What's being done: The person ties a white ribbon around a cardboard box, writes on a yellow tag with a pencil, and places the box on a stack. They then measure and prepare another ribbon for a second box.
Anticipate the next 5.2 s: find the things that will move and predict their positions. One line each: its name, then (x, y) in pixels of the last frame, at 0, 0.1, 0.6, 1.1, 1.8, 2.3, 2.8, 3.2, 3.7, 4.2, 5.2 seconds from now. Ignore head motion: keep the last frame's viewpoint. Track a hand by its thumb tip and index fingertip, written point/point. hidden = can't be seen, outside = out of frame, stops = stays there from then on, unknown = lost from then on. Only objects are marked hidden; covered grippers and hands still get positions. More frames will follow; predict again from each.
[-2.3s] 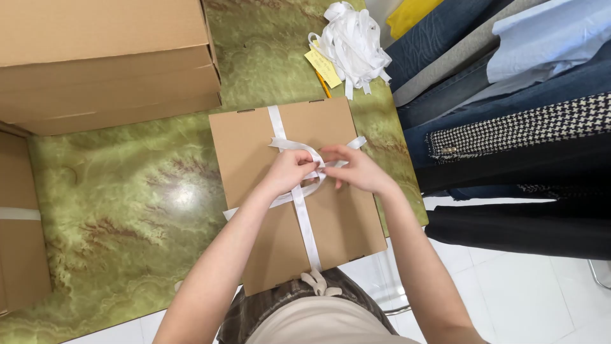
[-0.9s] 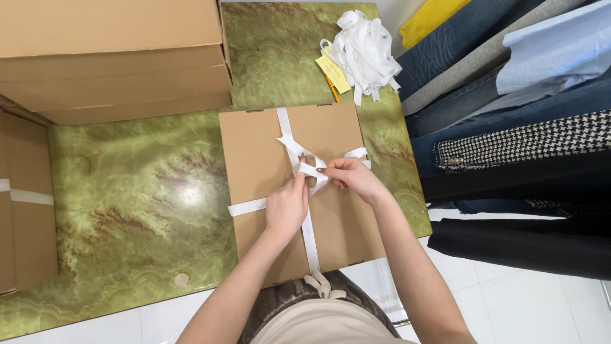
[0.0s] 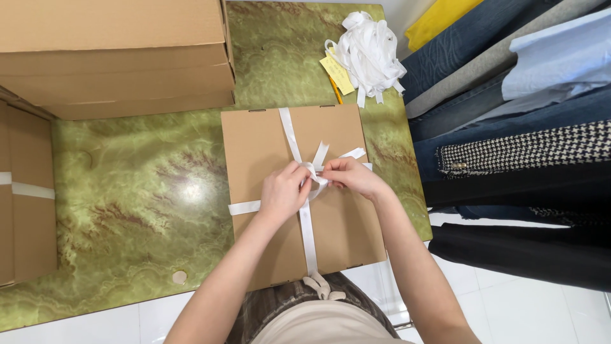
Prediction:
flat cardboard box: (302, 193) (302, 193) (302, 193) (302, 193) (302, 193) (302, 193) (302, 193) (302, 193) (302, 193) (297, 192) (244, 203)
white ribbon: (313, 180) (315, 181) (297, 195) (295, 204) (295, 202) (293, 198) (288, 202) (287, 203) (284, 207) stops
left hand: (309, 180)/(306, 180) (307, 186)/(303, 187) (287, 205)/(286, 209) (281, 227)/(281, 226) (290, 226)/(286, 229) (262, 236)/(264, 237) (249, 260)/(253, 265) (248, 264)/(251, 273) (273, 292)/(253, 260) (264, 291)/(258, 238) (159, 218)/(135, 221)
right hand: (322, 176)/(323, 181) (323, 176)/(323, 179) (321, 174)/(318, 171) (317, 170)/(314, 166) (316, 170)/(312, 167) (310, 159)/(310, 156) (313, 148)/(314, 142) (317, 144)/(318, 137) (313, 126)/(316, 111) (306, 113)/(314, 105) (318, 180)/(334, 171)

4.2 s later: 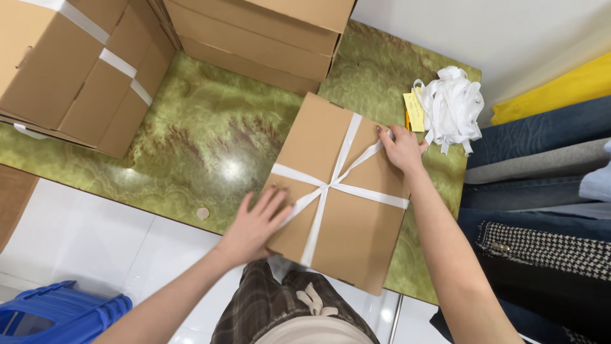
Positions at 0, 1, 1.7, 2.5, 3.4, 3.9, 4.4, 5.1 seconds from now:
flat cardboard box: (339, 191) (291, 177) (296, 165) (291, 151) stops
white ribbon: (329, 185) (329, 185) (329, 185) (295, 128) (287, 118) (287, 121) (291, 131) (300, 136)
left hand: (273, 257)/(292, 208) (225, 152)/(203, 149) (271, 137)/(282, 115) (280, 112)/(284, 108) (277, 123)/(287, 83) (235, 103)/(242, 87) (283, 138)/(302, 109) (306, 143)/(311, 146)
right hand: (378, 129)/(386, 127) (364, 188)/(379, 190) (360, 181)/(378, 173) (298, 130)/(293, 122) (287, 127)/(285, 125) (284, 126)/(283, 126) (295, 133)/(292, 132) (308, 135)/(305, 126)

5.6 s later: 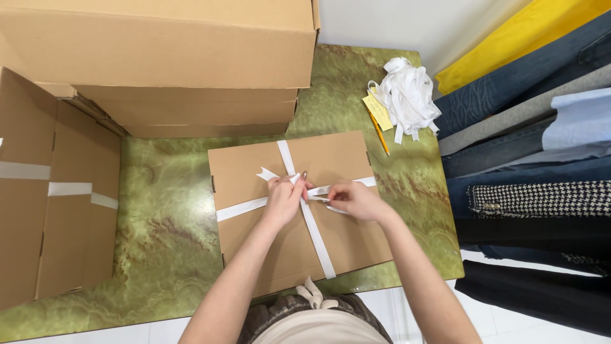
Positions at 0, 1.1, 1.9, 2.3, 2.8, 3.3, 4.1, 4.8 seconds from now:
left hand: (304, 177)/(306, 202) (289, 175)/(305, 190) (292, 170)/(307, 184) (294, 171)/(307, 188) (283, 172)/(282, 196) (289, 177)/(302, 191) (296, 187)/(294, 189) (299, 193)/(290, 196)
right hand: (330, 206)/(330, 204) (313, 173)/(309, 181) (306, 181)/(301, 182) (303, 185)/(298, 189) (316, 182)/(310, 192) (313, 182)/(307, 192) (302, 197)/(303, 193) (308, 183)/(305, 185)

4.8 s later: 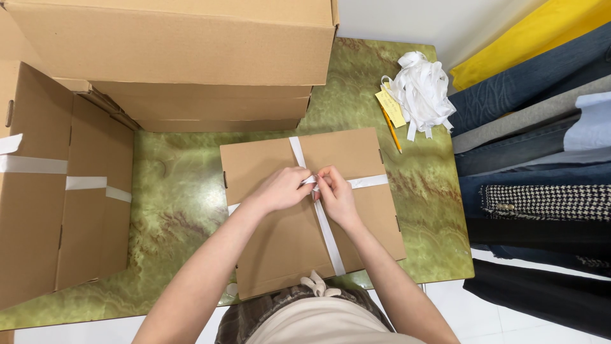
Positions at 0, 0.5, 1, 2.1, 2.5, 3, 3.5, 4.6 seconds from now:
white ribbon: (313, 184) (314, 184) (313, 189) (317, 191) (314, 190) (313, 190) (319, 195) (319, 195)
left hand: (310, 188)/(300, 191) (307, 190)/(304, 187) (306, 191)/(305, 191) (311, 189)/(313, 194) (310, 178)/(310, 196) (288, 176)/(285, 189) (272, 167)/(269, 157) (322, 162)/(318, 138)
right hand: (319, 178)/(315, 180) (316, 176)/(315, 177) (314, 183)/(312, 183) (323, 189)/(326, 189) (322, 189)/(322, 195) (346, 195)/(345, 198) (362, 179)/(364, 176) (393, 121)/(399, 116)

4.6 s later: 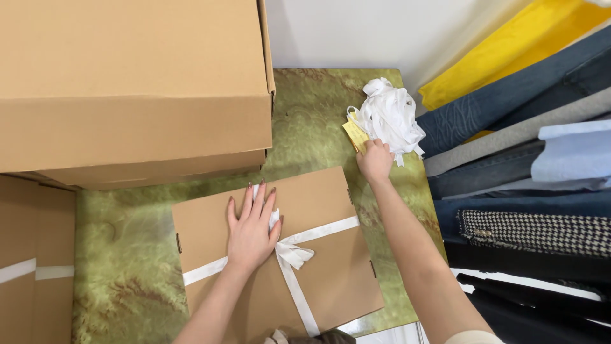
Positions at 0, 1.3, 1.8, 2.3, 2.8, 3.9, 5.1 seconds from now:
yellow paper tag: (357, 137) (359, 180) (301, 219) (305, 218) (304, 216) (302, 228) (298, 231)
orange pencil: (352, 181) (352, 181) (352, 181) (352, 181) (351, 166) (363, 234) (342, 254)
left hand: (280, 218)/(274, 192) (273, 217)/(268, 192) (282, 234)/(282, 209) (297, 253)/(298, 229) (296, 252)/(299, 226) (297, 257)/(299, 236) (296, 259)/(302, 236)
right hand: (361, 154)/(366, 147) (352, 172)/(344, 167) (328, 211)/(317, 209) (360, 180)/(365, 169) (358, 181)/(364, 181) (399, 184)/(400, 185) (318, 206)/(310, 216)

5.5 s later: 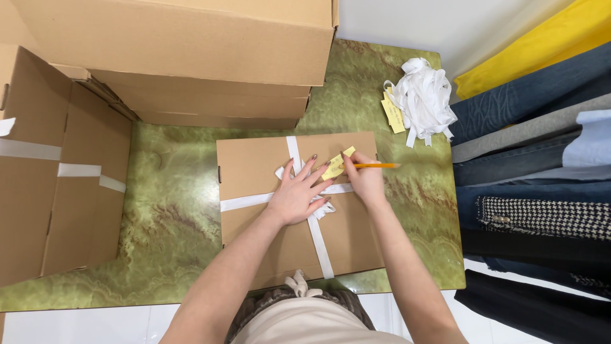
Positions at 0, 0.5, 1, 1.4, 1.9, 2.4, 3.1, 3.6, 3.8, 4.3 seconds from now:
orange pencil: (372, 165) (366, 170) (375, 165) (375, 166) (375, 170) (364, 178) (367, 176) (373, 176) (376, 174) (366, 176)
right hand: (343, 159)/(343, 167) (339, 160)/(340, 172) (346, 157)/(346, 167) (347, 157)/(347, 167) (347, 159)/(345, 169) (334, 163)/(333, 175) (336, 163)/(336, 174) (344, 161)/(343, 170) (346, 160)/(345, 168) (336, 164)/(337, 173)

